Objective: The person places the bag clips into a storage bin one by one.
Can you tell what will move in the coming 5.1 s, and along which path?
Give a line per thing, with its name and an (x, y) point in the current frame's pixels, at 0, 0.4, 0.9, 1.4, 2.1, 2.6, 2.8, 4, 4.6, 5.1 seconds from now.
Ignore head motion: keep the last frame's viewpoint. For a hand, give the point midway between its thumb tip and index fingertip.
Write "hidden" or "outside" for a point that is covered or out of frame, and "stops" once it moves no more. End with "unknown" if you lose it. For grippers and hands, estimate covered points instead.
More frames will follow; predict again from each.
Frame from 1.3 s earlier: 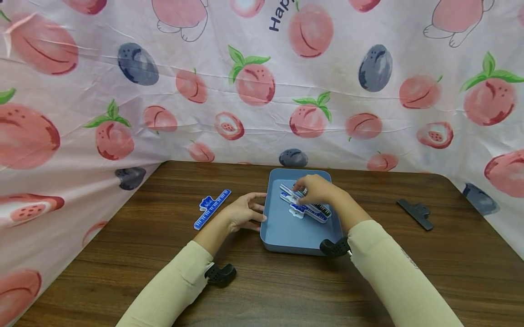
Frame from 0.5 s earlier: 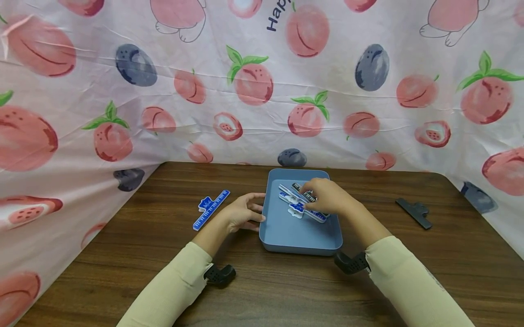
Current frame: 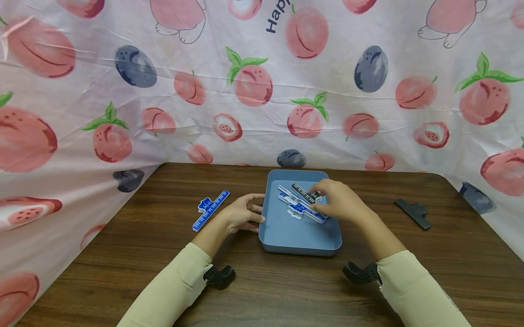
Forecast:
plain black bag clip: (414, 213) (414, 213) (414, 213) (414, 213) (414, 213) (414, 213) (414, 213) (413, 211) (406, 212) (403, 211)
right hand: (301, 200) (311, 204) (322, 202) (338, 199) (362, 200) (373, 202) (378, 202) (397, 205) (391, 208) (386, 206)

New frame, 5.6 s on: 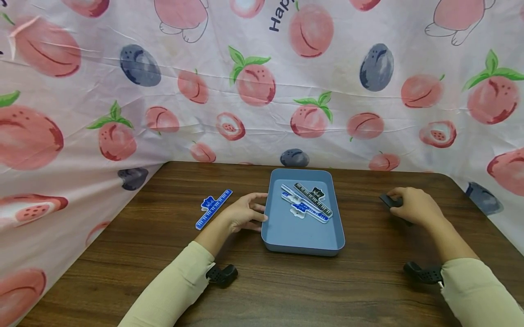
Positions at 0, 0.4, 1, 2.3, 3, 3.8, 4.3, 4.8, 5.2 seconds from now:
plain black bag clip: (396, 208) (390, 206) (377, 201) (330, 196) (313, 202) (298, 216) (298, 218) (303, 234) (303, 234)
right hand: (379, 202) (372, 199) (357, 195) (315, 193) (297, 199) (282, 214) stops

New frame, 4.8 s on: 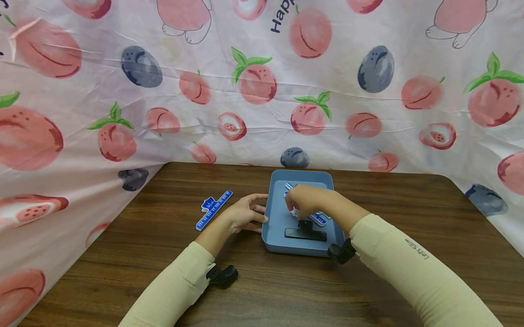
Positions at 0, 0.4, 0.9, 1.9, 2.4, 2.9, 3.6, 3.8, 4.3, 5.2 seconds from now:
left hand: (259, 207) (260, 207) (260, 207) (257, 210) (246, 205) (237, 204) (212, 197) (208, 196) (204, 199) (208, 208)
right hand: (285, 215) (285, 212) (294, 206) (321, 200) (331, 202) (333, 203) (330, 210) stops

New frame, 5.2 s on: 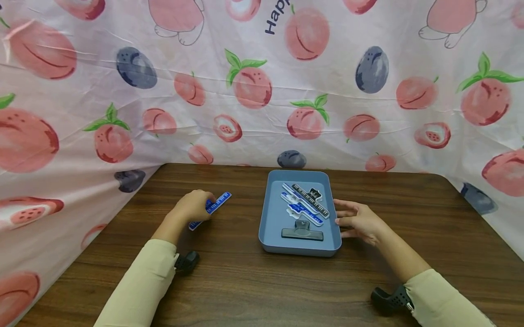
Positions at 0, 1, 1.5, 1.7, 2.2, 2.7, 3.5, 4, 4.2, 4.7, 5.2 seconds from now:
blue piano-pattern bag clip: (209, 210) (217, 207) (224, 203) (227, 202) (236, 198) (244, 199) (263, 196) (276, 194) (279, 196) (285, 199) (284, 205)
left hand: (205, 208) (208, 210) (215, 206) (218, 204) (227, 200) (236, 202) (254, 198) (270, 194) (273, 195) (277, 199) (276, 204)

